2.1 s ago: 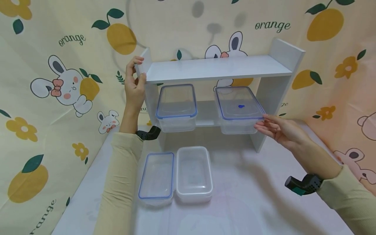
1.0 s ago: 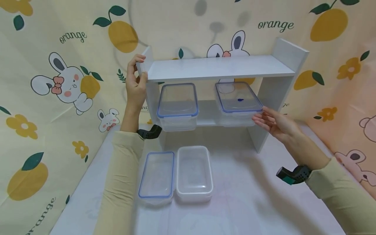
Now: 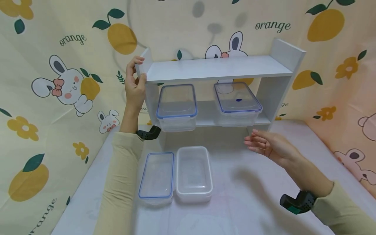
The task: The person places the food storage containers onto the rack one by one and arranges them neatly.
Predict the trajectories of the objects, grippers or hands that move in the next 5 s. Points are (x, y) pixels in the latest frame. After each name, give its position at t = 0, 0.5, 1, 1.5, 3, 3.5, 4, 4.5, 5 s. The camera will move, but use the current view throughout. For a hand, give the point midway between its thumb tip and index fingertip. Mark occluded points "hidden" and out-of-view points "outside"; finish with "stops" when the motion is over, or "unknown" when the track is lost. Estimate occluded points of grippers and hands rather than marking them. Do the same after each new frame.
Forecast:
right hand: (256, 133) (245, 145) (235, 153) (224, 160) (211, 172) (211, 173) (212, 173) (215, 174) (219, 175)

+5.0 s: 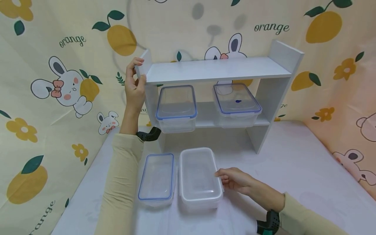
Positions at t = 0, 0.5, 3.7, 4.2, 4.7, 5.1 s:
clear container with white lid: (200, 178) (202, 177) hidden hidden (224, 116) (223, 106)

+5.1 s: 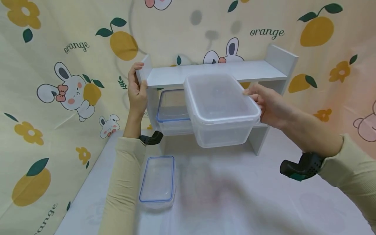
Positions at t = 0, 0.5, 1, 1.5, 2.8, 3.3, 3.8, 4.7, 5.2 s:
clear container with white lid: (221, 108) (220, 98) (215, 86) (208, 78) (198, 71) (193, 69) (191, 67) (184, 64) (182, 64)
right hand: (244, 95) (244, 82) (240, 68) (231, 61) (222, 54) (218, 53) (214, 53) (207, 51) (206, 52)

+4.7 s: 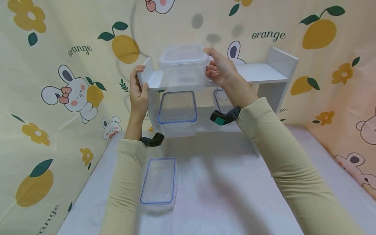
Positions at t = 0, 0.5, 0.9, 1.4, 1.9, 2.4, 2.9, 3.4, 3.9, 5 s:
right hand: (208, 54) (207, 55) (209, 57) (212, 61) (213, 69) (211, 86) (210, 106) (208, 126) (205, 142) (192, 175)

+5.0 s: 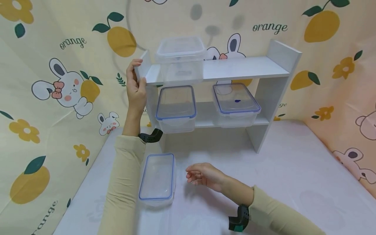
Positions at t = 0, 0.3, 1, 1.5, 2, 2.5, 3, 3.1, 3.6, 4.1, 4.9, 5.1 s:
narrow clear container with blue-rimmed lid: (157, 180) (157, 180) (157, 180) (157, 180) (157, 180) (157, 180) (160, 179) (161, 180) (165, 181) (172, 180) (180, 178) (181, 178)
right hand: (190, 171) (186, 180) (178, 180) (175, 180) (174, 181) (174, 181) (177, 182) (178, 182) (182, 182) (189, 182) (198, 179) (199, 178)

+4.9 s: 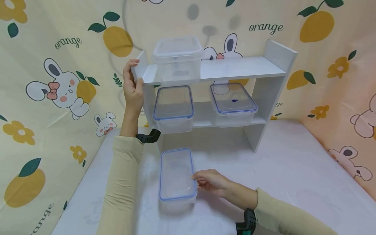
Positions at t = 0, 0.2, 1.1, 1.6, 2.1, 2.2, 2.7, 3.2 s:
narrow clear container with blue-rimmed lid: (178, 178) (179, 178) (188, 176) (192, 174) (194, 172) (195, 172) (201, 167) (208, 157)
right hand: (196, 178) (197, 178) (207, 175) (211, 173) (215, 170) (216, 170) (222, 165) (230, 153)

